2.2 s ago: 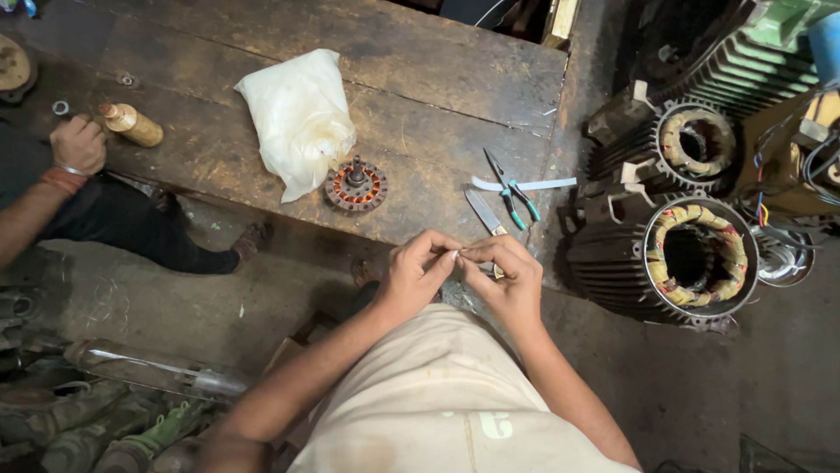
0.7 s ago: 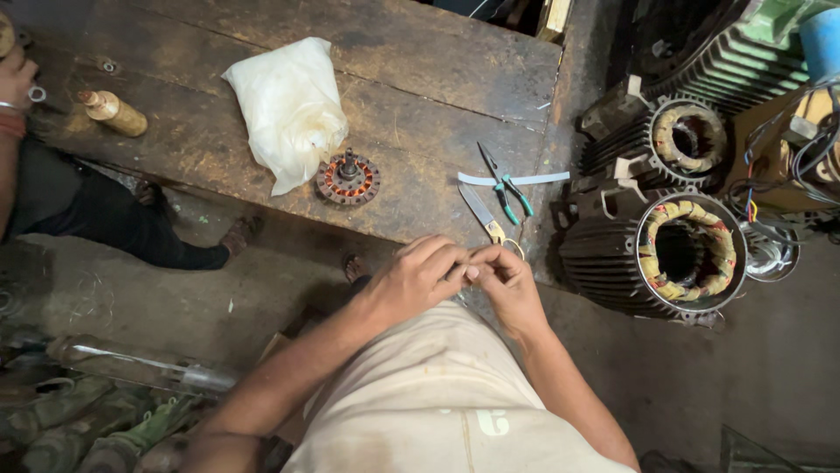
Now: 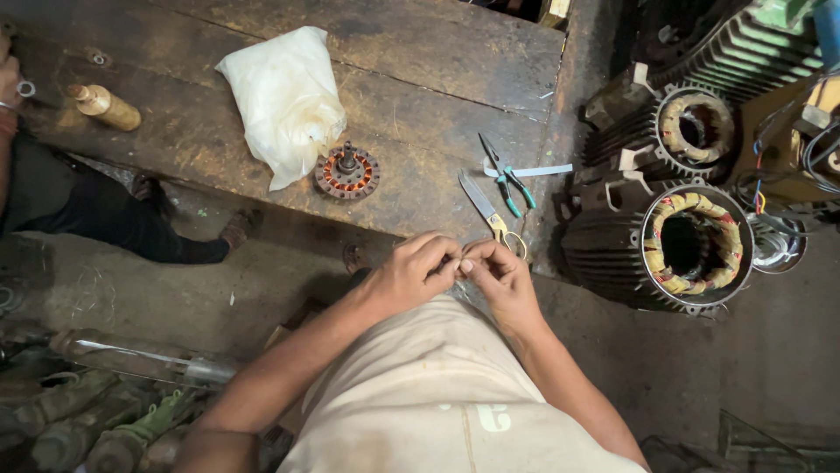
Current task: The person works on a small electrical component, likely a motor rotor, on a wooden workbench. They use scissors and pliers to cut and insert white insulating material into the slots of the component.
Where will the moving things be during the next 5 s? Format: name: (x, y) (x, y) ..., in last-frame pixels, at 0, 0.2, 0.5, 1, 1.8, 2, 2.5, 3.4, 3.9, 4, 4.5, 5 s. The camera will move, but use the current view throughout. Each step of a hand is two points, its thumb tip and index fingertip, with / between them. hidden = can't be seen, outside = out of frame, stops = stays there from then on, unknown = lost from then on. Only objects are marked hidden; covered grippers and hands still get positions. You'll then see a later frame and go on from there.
gold-handled scissors: (492, 218) (492, 218) (492, 218) (479, 223) (467, 202) (468, 206) (470, 197) (466, 196) (467, 197) (468, 192) (471, 180) (480, 180)
small white insulation piece: (461, 261) (460, 259) (471, 237) (432, 203) (440, 195) (441, 196) (437, 205) (436, 189) (438, 185) (440, 178) (442, 175) (444, 203)
left hand: (456, 268)/(455, 254) (457, 263)/(456, 250) (461, 230)/(458, 223) (421, 235)/(422, 219) (424, 227)/(440, 199) (425, 228)/(439, 199) (430, 220)/(438, 208) (431, 220)/(437, 198) (428, 215)/(435, 198) (427, 210)/(438, 188) (437, 201)/(443, 184) (443, 210)/(444, 197)
right hand: (465, 265)/(466, 265) (465, 263)/(468, 262) (479, 246)/(476, 240) (475, 251)/(485, 239) (451, 194)/(456, 184) (453, 202)/(454, 193) (453, 187)/(461, 177) (451, 195)/(450, 182) (449, 187)/(451, 176) (450, 184)/(462, 179) (455, 174)/(466, 176) (446, 220)/(453, 200)

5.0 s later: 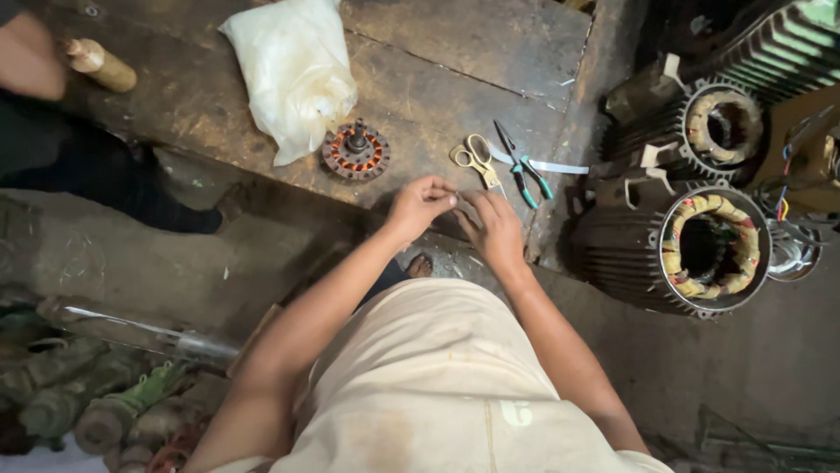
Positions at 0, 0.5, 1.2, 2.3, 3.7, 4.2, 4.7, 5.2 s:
small round motor stator with copper windings: (356, 152) (356, 152) (373, 144) (389, 160) (386, 162) (401, 164) (436, 168) (434, 171)
small white insulation piece: (455, 196) (447, 207) (471, 213) hidden hidden hidden (456, 195) (456, 198)
left hand: (453, 202)/(454, 189) (446, 206)/(448, 200) (380, 164)/(411, 138) (406, 220)/(417, 147) (403, 223)/(417, 152) (418, 217)/(425, 156) (447, 191)/(456, 158) (445, 193)/(452, 162)
right hand: (458, 214)/(466, 195) (450, 220)/(458, 201) (473, 224)/(482, 215) (411, 181)/(414, 170) (412, 185)/(414, 177) (435, 202)/(438, 188) (456, 206)/(465, 192) (454, 210)/(462, 198)

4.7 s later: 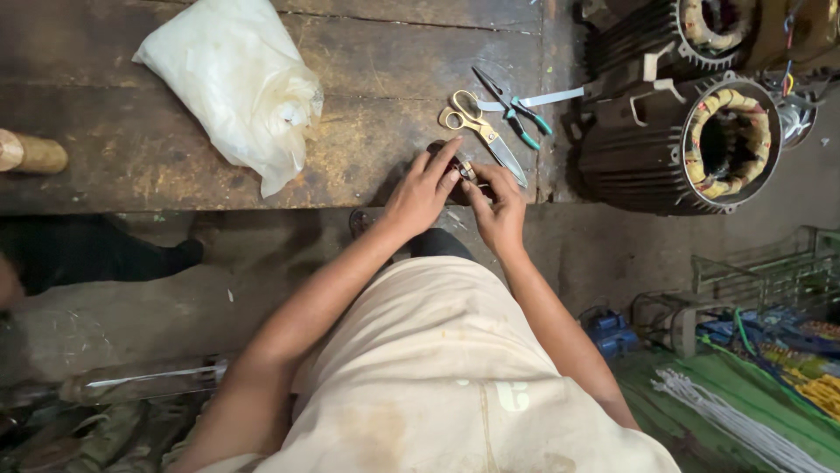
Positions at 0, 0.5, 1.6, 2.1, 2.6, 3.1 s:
small round motor stator with copper windings: (458, 169) (454, 171) (452, 176) (448, 177) (428, 161) (425, 156)
left hand: (455, 174)/(457, 135) (453, 175)/(451, 139) (449, 181)/(453, 138) (445, 179)/(449, 135) (404, 156)/(407, 147) (408, 163)/(405, 155)
right hand: (466, 186)/(472, 169) (464, 189)/(468, 174) (452, 197)/(463, 174) (446, 199)/(459, 176) (410, 193)/(425, 165) (405, 189)/(423, 157)

